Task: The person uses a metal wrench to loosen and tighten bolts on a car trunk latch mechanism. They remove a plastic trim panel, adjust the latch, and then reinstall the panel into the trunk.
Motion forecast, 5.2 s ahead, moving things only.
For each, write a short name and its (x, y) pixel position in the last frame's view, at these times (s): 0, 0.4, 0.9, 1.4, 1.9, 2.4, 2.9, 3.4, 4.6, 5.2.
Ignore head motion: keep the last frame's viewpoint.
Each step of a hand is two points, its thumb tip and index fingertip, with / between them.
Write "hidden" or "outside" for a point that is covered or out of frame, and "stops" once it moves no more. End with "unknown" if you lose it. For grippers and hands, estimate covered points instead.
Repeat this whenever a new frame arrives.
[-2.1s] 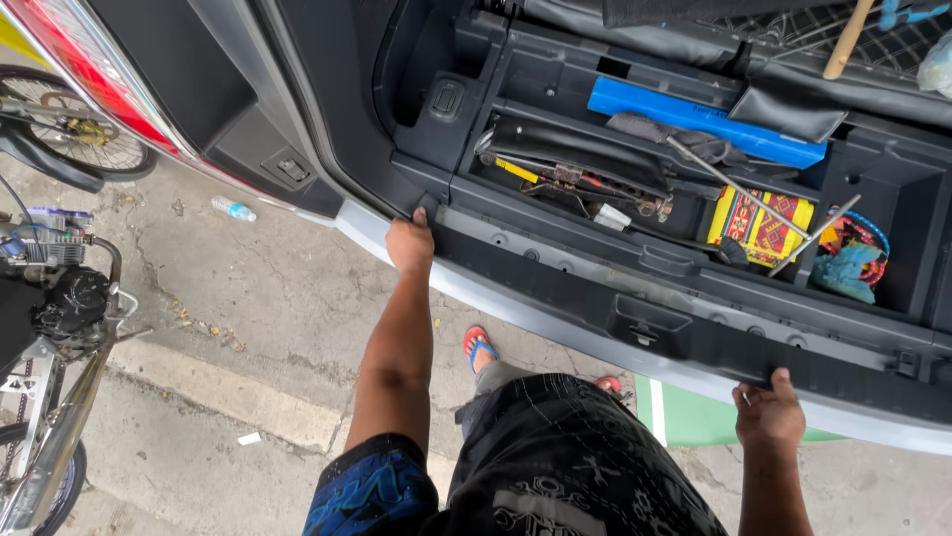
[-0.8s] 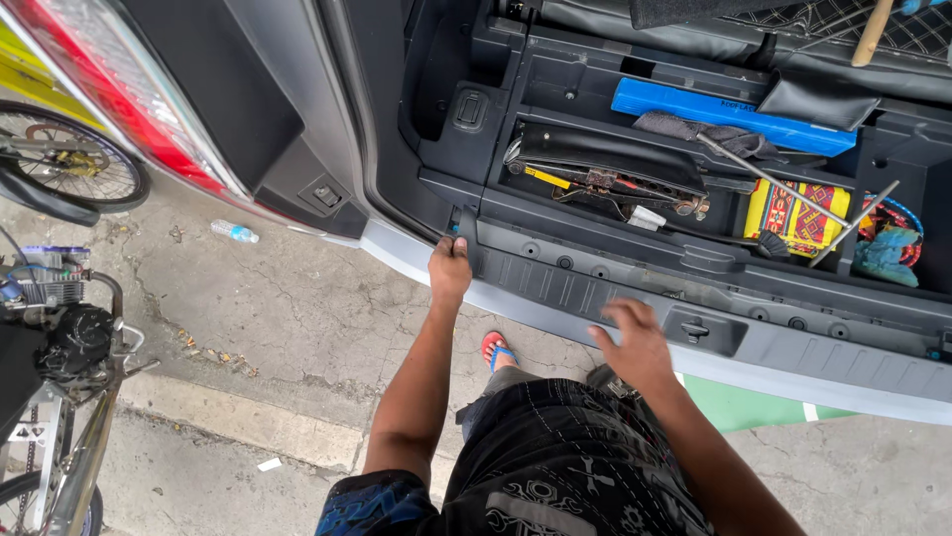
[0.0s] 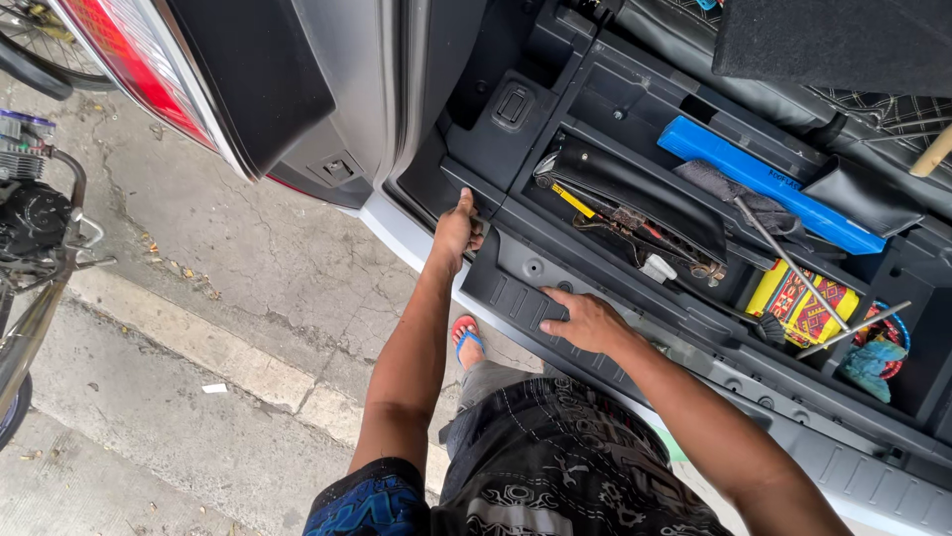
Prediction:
long dark gray plastic trim panel: (714, 405) (712, 413) (712, 419) (706, 409) (724, 402) (707, 391) (723, 371) (725, 375) (601, 326) (698, 367)
left hand: (466, 182)/(483, 210) (462, 174)/(474, 203) (446, 180)/(475, 205) (457, 210)/(463, 214) (445, 221)/(460, 226) (446, 261)/(459, 268) (468, 257)/(467, 271) (476, 257)/(467, 268) (474, 238)/(482, 262) (489, 243)/(472, 266)
right hand: (543, 328)/(544, 290) (533, 334)/(533, 296) (530, 342)/(529, 306) (537, 315)/(541, 279) (539, 308)/(537, 269) (524, 295)/(531, 267) (528, 291)/(541, 267) (462, 231)/(479, 221) (500, 262)/(516, 244) (576, 328)/(589, 306)

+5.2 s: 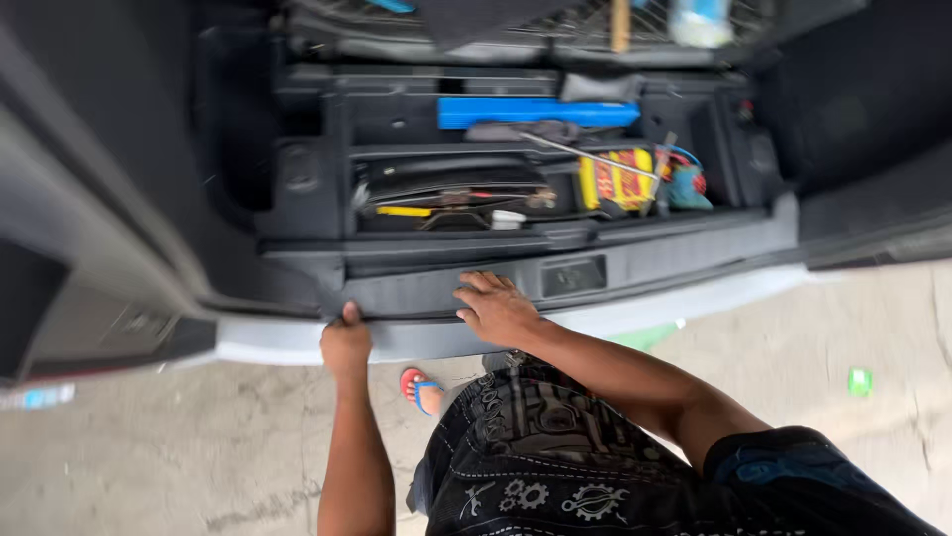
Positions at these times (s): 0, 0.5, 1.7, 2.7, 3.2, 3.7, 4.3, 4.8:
long dark gray plastic trim panel: (573, 277) (526, 287) (432, 329) (459, 324) (440, 327) (487, 352) stops
left hand: (349, 293)/(350, 323) (518, 317)/(513, 267) (482, 347)/(499, 293) (728, 246)/(702, 229) (733, 244)/(703, 230) (638, 262)/(646, 232) (608, 268)/(607, 239) (609, 273)/(609, 243)
right hand: (463, 311)/(461, 287) (774, 255)/(785, 267) (753, 276)/(755, 284) (757, 271)/(776, 266) (715, 251)/(706, 250) (684, 195)/(682, 192) (614, 37)/(603, 21) outside

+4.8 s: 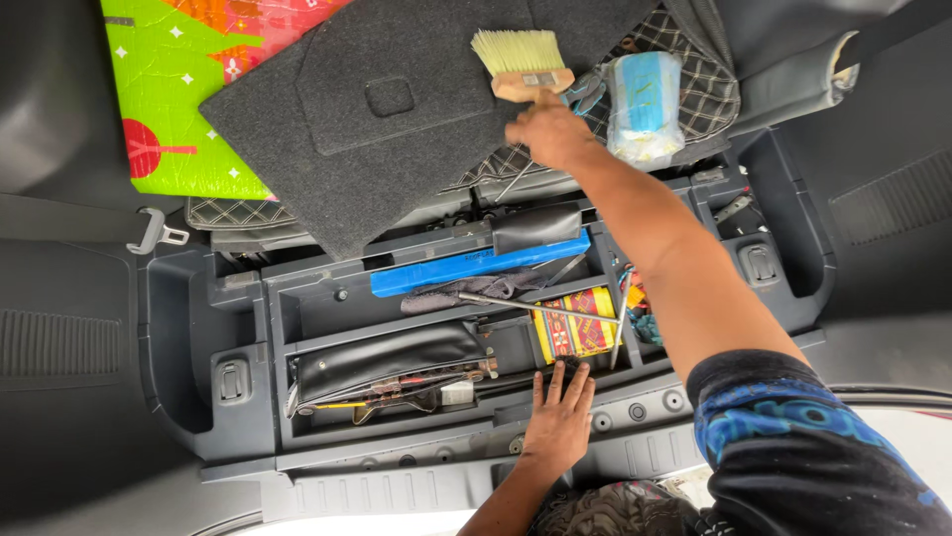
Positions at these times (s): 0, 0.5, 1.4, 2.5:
long dark gray plastic trim panel: (491, 481) (491, 481) (485, 413) (573, 432)
screwdriver with blue and gray handle: (573, 95) (638, 234) (753, 481) (760, 411)
left hand: (589, 418)/(587, 379) (604, 402)/(590, 362) (791, 456)/(754, 471) (742, 397)/(712, 369)

